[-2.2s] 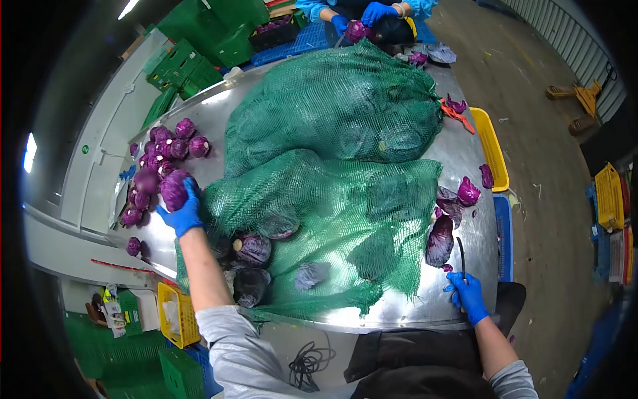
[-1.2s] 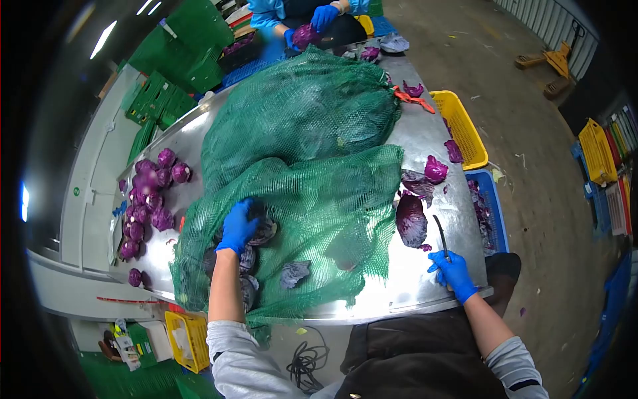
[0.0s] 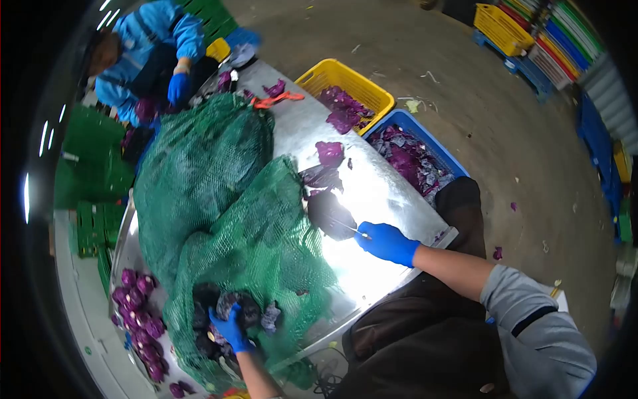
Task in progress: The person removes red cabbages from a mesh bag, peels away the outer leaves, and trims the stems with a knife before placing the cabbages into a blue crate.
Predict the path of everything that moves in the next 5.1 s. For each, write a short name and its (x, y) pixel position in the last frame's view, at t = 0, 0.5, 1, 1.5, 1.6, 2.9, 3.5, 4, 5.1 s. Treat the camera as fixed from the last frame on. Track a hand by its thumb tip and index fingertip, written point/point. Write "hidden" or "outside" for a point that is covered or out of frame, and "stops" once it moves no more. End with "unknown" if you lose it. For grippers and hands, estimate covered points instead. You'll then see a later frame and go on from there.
curved knife: (349, 228) (391, 161) (390, 191) (389, 226) (389, 227) (404, 180) (411, 190) (387, 217) (366, 200)
red cabbage: (238, 310) (291, 279) (353, 230) (351, 220) (352, 220) (356, 238) (346, 246) (366, 233) (374, 231)
dark purple cabbage leaf: (330, 214) (377, 135) hidden hidden hidden hidden hidden hidden hidden
left hand: (235, 308)/(212, 305) (256, 297)/(269, 264) (370, 241)/(335, 214) (366, 220)/(331, 204) (367, 220)/(332, 204) (368, 262)/(343, 220) (358, 256)/(325, 231) (380, 251)/(348, 214) (382, 240)/(363, 215)
right hand: (357, 240)/(362, 236) (389, 175)/(388, 181) (386, 236)/(384, 222) (395, 238)/(398, 233) (395, 239)/(398, 236) (405, 196)/(409, 178) (406, 197)/(407, 180) (389, 227)/(381, 211) (388, 219)/(379, 205)

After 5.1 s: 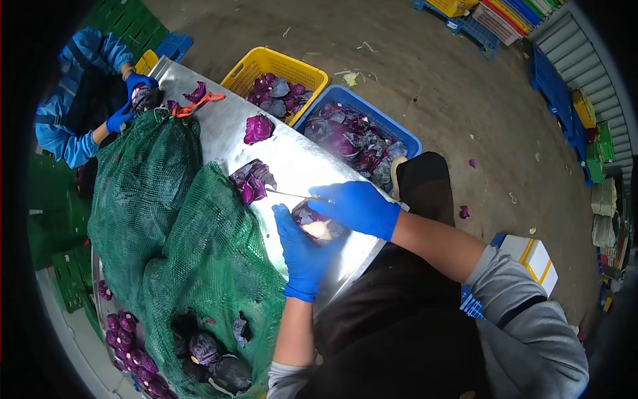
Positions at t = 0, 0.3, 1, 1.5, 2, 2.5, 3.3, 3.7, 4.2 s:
curved knife: (294, 195) (338, 168) (320, 180) (308, 200) (356, 168) (296, 222) (289, 244) (353, 157) (284, 242)
red cabbage: (315, 222) (317, 250) (313, 215) (320, 217) (317, 246) (319, 234) (315, 237) (307, 260) (299, 257)
left hand: (324, 232)/(297, 209) (324, 267)/(288, 234) (341, 233)/(294, 193) (342, 223)/(297, 204) (348, 261)/(288, 240) (351, 242)/(293, 212) (338, 243)/(290, 211) (318, 277)/(273, 243) (288, 258)/(279, 234)
right hand: (321, 211)/(310, 197) (337, 172)/(341, 178) (331, 207)/(329, 171) (330, 212)/(326, 194) (349, 177)/(352, 182) (328, 230)/(325, 216) (318, 233)/(316, 220) (358, 182)/(361, 182) (323, 247)/(304, 235)

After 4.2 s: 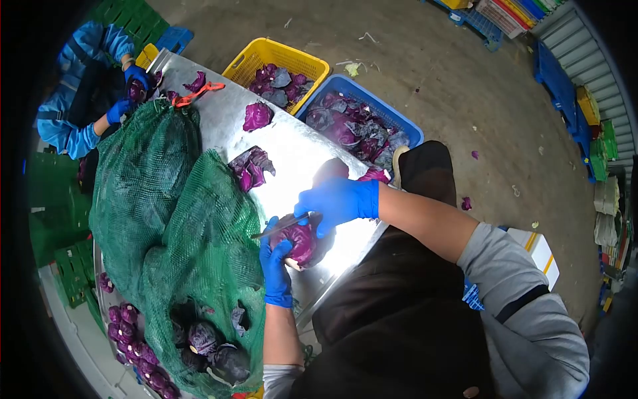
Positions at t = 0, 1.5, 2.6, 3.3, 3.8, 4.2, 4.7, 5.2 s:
curved knife: (281, 227) (320, 155) hidden (338, 137) (310, 199) (278, 204) (344, 133) (235, 252)
red cabbage: (296, 242) (316, 212) (309, 219) (284, 247) (285, 246) (265, 258) (247, 245) (261, 252)
left hand: (285, 244)/(277, 220) (347, 223)/(287, 204) (338, 224)/(295, 197) (290, 261)/(260, 235) (278, 261)/(262, 233) (232, 271)/(246, 237) (225, 263)/(232, 239) (238, 267)/(244, 237)
right hand: (320, 232)/(301, 220) (329, 165)/(337, 176) (315, 206)/(322, 199) (355, 153)/(358, 147) (313, 208)/(311, 198) (279, 210)/(274, 200) (335, 171)/(333, 161) (275, 258)/(251, 237)

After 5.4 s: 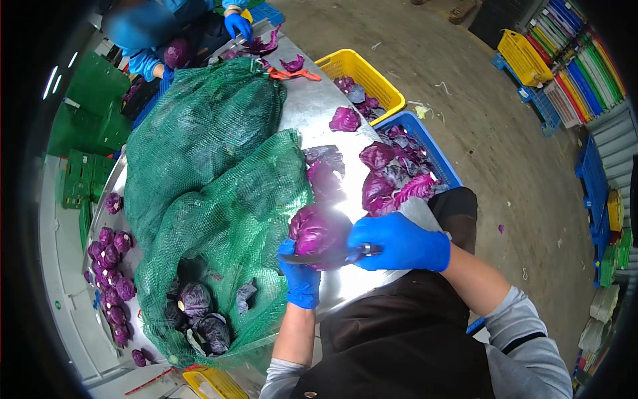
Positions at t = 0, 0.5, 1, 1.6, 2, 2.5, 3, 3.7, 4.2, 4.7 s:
curved knife: (324, 257) (363, 190) (365, 214) (336, 212) (330, 220) (323, 208) (344, 197) (385, 190) (360, 197) (384, 178)
red cabbage: (320, 236) (327, 232) (309, 239) (307, 255) (302, 259) (287, 252) (304, 244) (347, 217) (362, 206) (360, 217)
left hand: (290, 239)/(303, 220) (275, 244)/(312, 216) (267, 254)/(292, 219) (297, 291)/(276, 224) (269, 276)/(282, 231) (300, 293)/(245, 227) (320, 285)/(263, 221) (360, 236)/(320, 200) (386, 216)/(346, 185) (383, 231)/(346, 198)
right hand: (361, 263)/(353, 247) (358, 238)/(345, 196) (364, 236)/(362, 238) (336, 257)/(327, 215) (329, 228)/(328, 250) (323, 241)/(311, 231) (340, 255)/(323, 205) (377, 216)/(376, 208) (378, 216)/(383, 186) (381, 185)/(380, 191)

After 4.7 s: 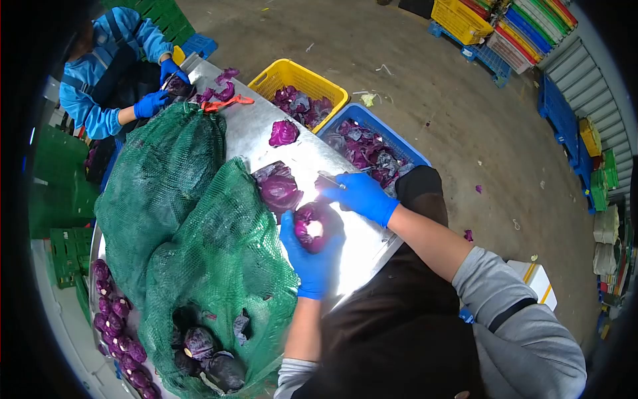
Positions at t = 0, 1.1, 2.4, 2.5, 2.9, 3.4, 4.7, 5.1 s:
curved knife: (331, 181) (352, 201) (311, 148) (337, 148) (415, 121) (302, 195) (328, 201) (329, 205)
red cabbage: (314, 226) (319, 270) (282, 242) (277, 239) (268, 228) (232, 257) (135, 351) (135, 351)
open green mesh bag: (215, 274) (215, 274) (215, 274) (215, 274) (215, 274) (215, 274) (225, 284) (218, 281)
purple cabbage leaf: hidden hidden (312, 194) (330, 205) (337, 170) (320, 151) stops
left hand: (340, 234)/(296, 212) (333, 291)/(289, 259) (245, 260)/(261, 231) (241, 258)/(263, 228) (228, 255)/(255, 222) (207, 274)/(219, 244) (166, 289)/(163, 289) (162, 267)/(158, 261)
right hand: (329, 188)/(332, 194) (347, 209)/(356, 218) (292, 211)/(282, 189) (313, 215)/(298, 186) (350, 172)/(352, 156) (307, 218)/(300, 199) (334, 223)/(329, 225) (334, 225)/(330, 227)

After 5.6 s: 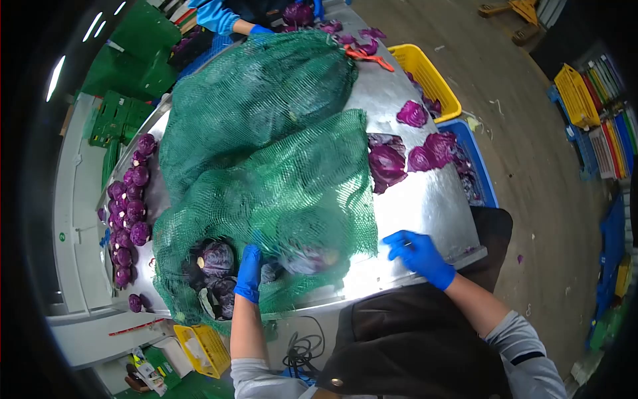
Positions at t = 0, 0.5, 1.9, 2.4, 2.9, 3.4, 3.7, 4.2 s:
curved knife: (397, 242) (369, 265) (453, 212) (450, 206) (445, 198) (440, 188) (419, 161) (479, 174)
large red cabbage: (308, 245) (331, 274) (425, 202) (425, 199) (424, 216) (413, 197) (416, 193) (421, 209)
left hand: (267, 246)/(269, 235) (328, 272)/(314, 247) (425, 198)/(413, 165) (431, 181)/(415, 161) (434, 215)/(419, 179) (430, 222)/(394, 171) (428, 218)/(401, 162) (419, 242)/(422, 176)
right hand: (392, 248)/(386, 241) (365, 280)/(364, 261) (453, 230)/(452, 227) (444, 213)/(444, 207) (462, 212)/(470, 190) (444, 211)/(450, 187) (427, 189)/(425, 165) (477, 190)/(484, 180)

